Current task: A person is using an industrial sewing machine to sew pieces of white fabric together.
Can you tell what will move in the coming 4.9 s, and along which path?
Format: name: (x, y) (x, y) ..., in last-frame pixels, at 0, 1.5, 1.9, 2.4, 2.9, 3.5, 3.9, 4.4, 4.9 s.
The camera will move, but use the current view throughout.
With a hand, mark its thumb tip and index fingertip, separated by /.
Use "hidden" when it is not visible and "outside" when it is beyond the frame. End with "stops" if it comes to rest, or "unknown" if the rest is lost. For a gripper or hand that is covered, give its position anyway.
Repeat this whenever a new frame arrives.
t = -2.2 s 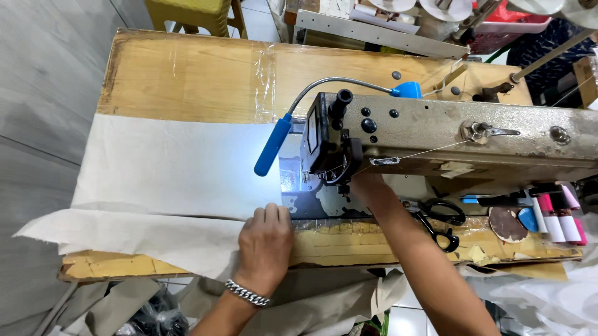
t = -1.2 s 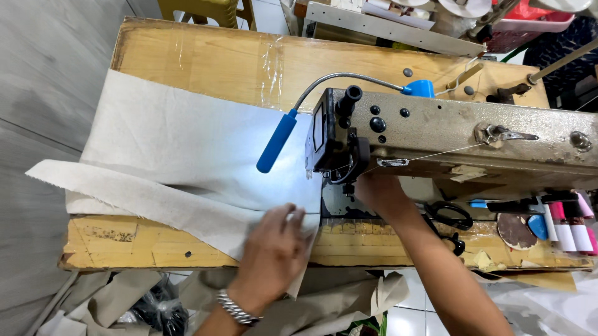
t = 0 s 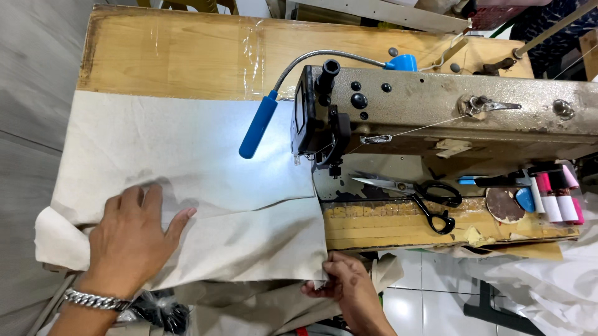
white fabric panel: (196, 185) (193, 186) (195, 188) (170, 200) (190, 180) (182, 171) stops
left hand: (190, 215)/(157, 193) (60, 221)/(44, 229) (68, 210)/(49, 223) (1, 314)/outside (214, 190)/(183, 153) (289, 192)/(286, 183) (294, 188)/(290, 186) (292, 190)/(289, 189) (258, 214)/(247, 174)
right hand: (322, 265)/(324, 273) (306, 263)/(303, 272) (305, 261)/(300, 267) (311, 255)/(314, 273) (317, 245)/(332, 271) (309, 214)/(307, 196) (312, 207)/(303, 194) (310, 207)/(303, 192) (305, 207)/(297, 185)

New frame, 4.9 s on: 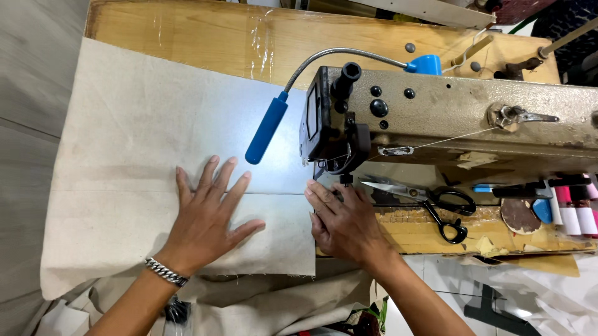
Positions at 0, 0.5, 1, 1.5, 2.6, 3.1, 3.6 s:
left hand: (263, 220)/(253, 177) (258, 224)/(255, 183) (295, 225)/(301, 182) (294, 216)/(303, 178) (297, 207)/(303, 167) (295, 203)/(301, 163) (295, 204)/(298, 167)
right hand: (313, 214)/(305, 191) (313, 215)/(306, 191) (323, 192)/(316, 177) (308, 138)/(314, 145) (315, 190)/(304, 170) unknown

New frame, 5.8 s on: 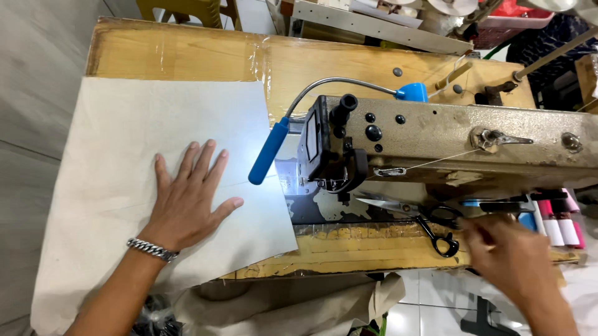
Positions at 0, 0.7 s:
white fabric panel: (166, 191) (156, 201)
black-handled scissors: (417, 212) (401, 232)
left hand: (240, 200)/(225, 154) (254, 253)/(257, 231)
right hand: (482, 212)/(498, 241) (445, 261)/(417, 212)

